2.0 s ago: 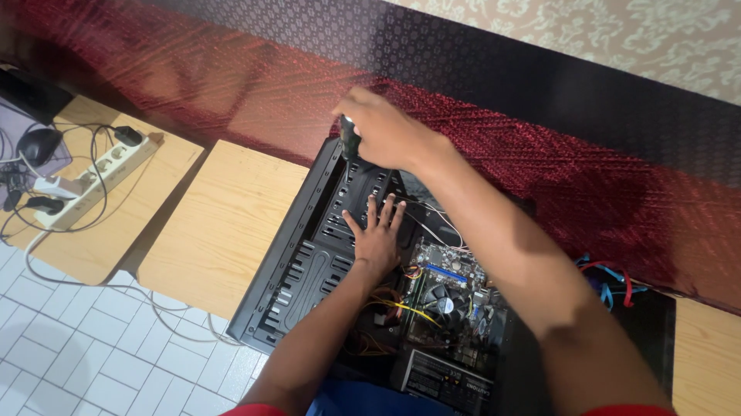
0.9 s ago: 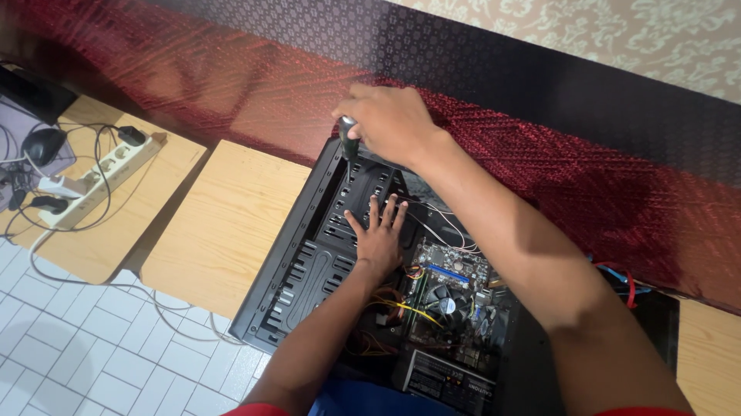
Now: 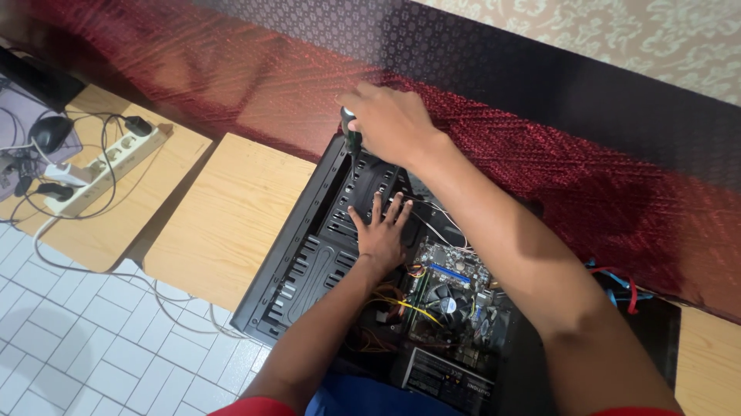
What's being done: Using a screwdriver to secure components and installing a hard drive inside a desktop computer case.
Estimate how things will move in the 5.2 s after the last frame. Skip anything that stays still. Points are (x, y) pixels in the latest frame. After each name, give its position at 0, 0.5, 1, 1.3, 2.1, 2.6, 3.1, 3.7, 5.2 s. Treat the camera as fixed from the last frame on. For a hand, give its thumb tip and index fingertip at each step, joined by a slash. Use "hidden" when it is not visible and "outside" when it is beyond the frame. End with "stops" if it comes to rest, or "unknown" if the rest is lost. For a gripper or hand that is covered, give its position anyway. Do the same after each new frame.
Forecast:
screwdriver with dark green handle: (353, 142) (360, 138) (362, 141) (360, 143) (360, 149) (362, 145) (367, 147) hidden (452, 138)
right hand: (353, 124)/(347, 103) (366, 111)/(357, 92) (367, 117)/(356, 96) (372, 123)/(361, 104) (348, 122)/(347, 100) (372, 99)/(378, 103) (354, 135)/(379, 106) (364, 105)/(366, 103) (514, 136)/(501, 174)

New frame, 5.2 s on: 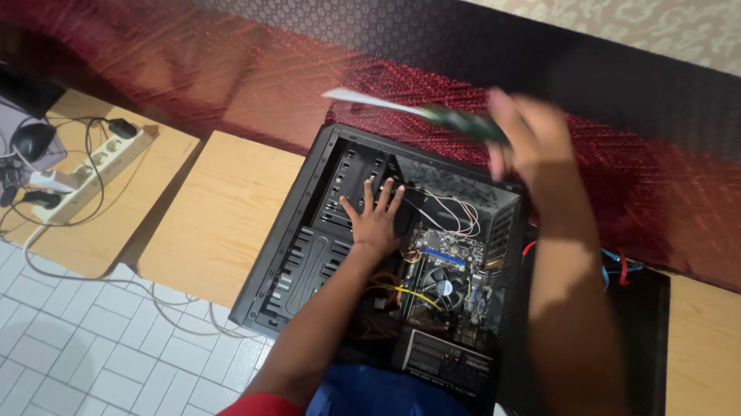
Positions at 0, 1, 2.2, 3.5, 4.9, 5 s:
screwdriver with dark green handle: (434, 116) (550, 371) (554, 312) (454, 316) (498, 345) (498, 326)
small silver screw: hidden hidden hidden (451, 239) (413, 306) (410, 304)
left hand: (397, 237)/(400, 188) (394, 240)/(391, 192) (394, 238)/(394, 195) (423, 329)/(438, 319) (407, 315)/(412, 305) (404, 312)/(409, 302)
right hand: (494, 109)/(485, 148) (531, 376)/(540, 395) (535, 312)/(540, 321) (436, 332)/(427, 327) (565, 400)/(532, 358) (557, 358)/(545, 333)

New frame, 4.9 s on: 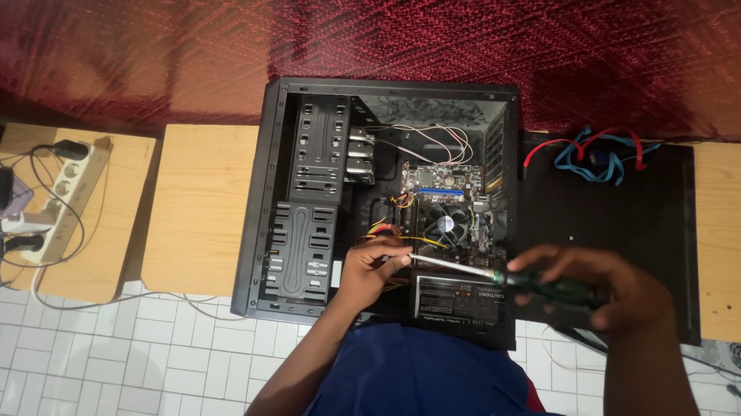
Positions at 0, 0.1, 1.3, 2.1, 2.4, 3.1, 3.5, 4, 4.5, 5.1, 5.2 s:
screwdriver with dark green handle: (505, 278) (505, 255) (495, 247) (497, 235) (532, 202) (465, 115) (406, 103) (386, 94) (334, 82) (313, 78) (309, 81)
small silver screw: (410, 255) (408, 252) (394, 260) hidden hidden (370, 117) (341, 127) (334, 125) (331, 129) (323, 137) (321, 133)
left hand: (409, 262)/(412, 251) (406, 260)/(408, 248) (397, 268)/(392, 256) (388, 232)/(382, 239) (396, 187)/(384, 145) (392, 193)/(383, 142) (391, 188)/(379, 151) (392, 185)/(381, 155) (393, 181)/(381, 153) stops
right hand: (584, 323)/(543, 285) (574, 277)/(558, 251) (545, 246)/(531, 221) (551, 240)/(535, 232) (580, 222)/(580, 217) (511, 111)/(522, 111) (430, 96)/(452, 75) (398, 90)/(418, 58) (331, 85)/(315, 37) (305, 51)/(275, 24) (286, 56)/(288, 25)

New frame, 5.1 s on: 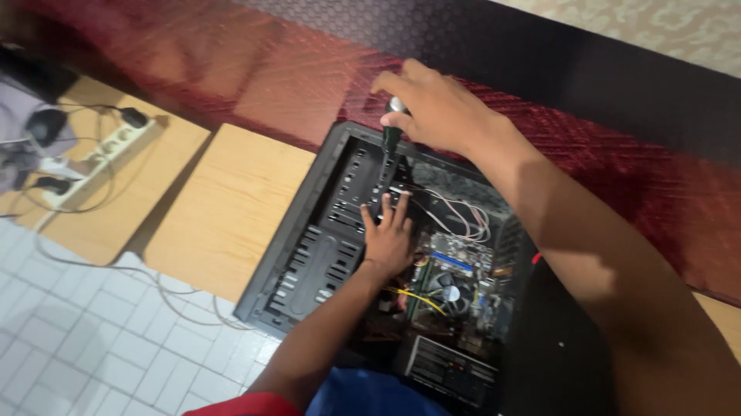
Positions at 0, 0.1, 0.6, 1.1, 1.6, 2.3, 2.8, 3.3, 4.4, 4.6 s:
right hand: (393, 118)/(380, 91) (377, 116)/(388, 95) (411, 117)/(400, 99) (387, 121)/(399, 108) (386, 114)/(384, 91) (377, 103)/(390, 89) (411, 122)/(383, 116) (399, 111)/(389, 99) (417, 118)/(394, 98) (403, 116)/(390, 100)

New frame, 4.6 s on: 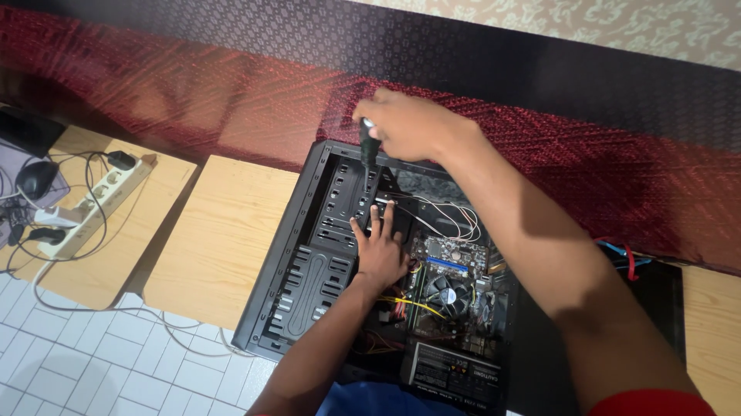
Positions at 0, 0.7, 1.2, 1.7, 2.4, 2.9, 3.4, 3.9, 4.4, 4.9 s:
right hand: (375, 132)/(362, 119) (378, 138)/(350, 128) (357, 137)/(366, 116) (357, 134)/(370, 116) (376, 132)/(358, 112) (368, 138)/(359, 114) (363, 138)/(367, 115) (372, 134)/(359, 120) (353, 136)/(380, 115) (367, 135)/(358, 121)

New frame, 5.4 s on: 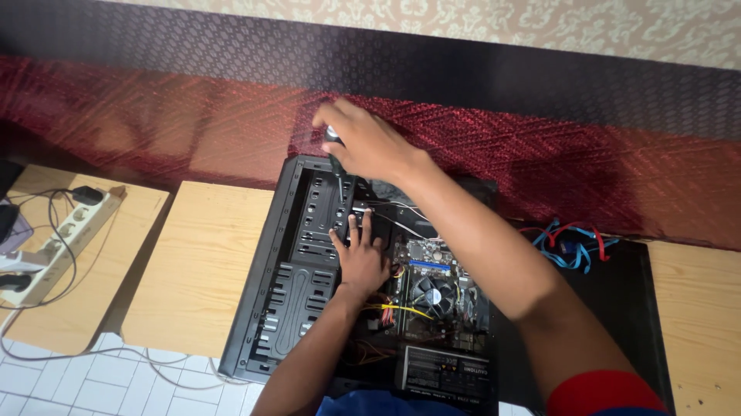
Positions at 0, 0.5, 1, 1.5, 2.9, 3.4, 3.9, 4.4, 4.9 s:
screwdriver with dark green handle: (337, 162) (337, 162) (335, 170) (335, 160) hidden hidden (330, 164) (322, 152) (441, 223)
right hand: (329, 147)/(325, 128) (336, 145)/(328, 128) (321, 162)/(329, 131) (309, 158)/(314, 144) (336, 182)/(338, 162) (338, 170)/(340, 142) (302, 170)/(304, 150) (293, 140)/(306, 155) (444, 191)/(460, 173)

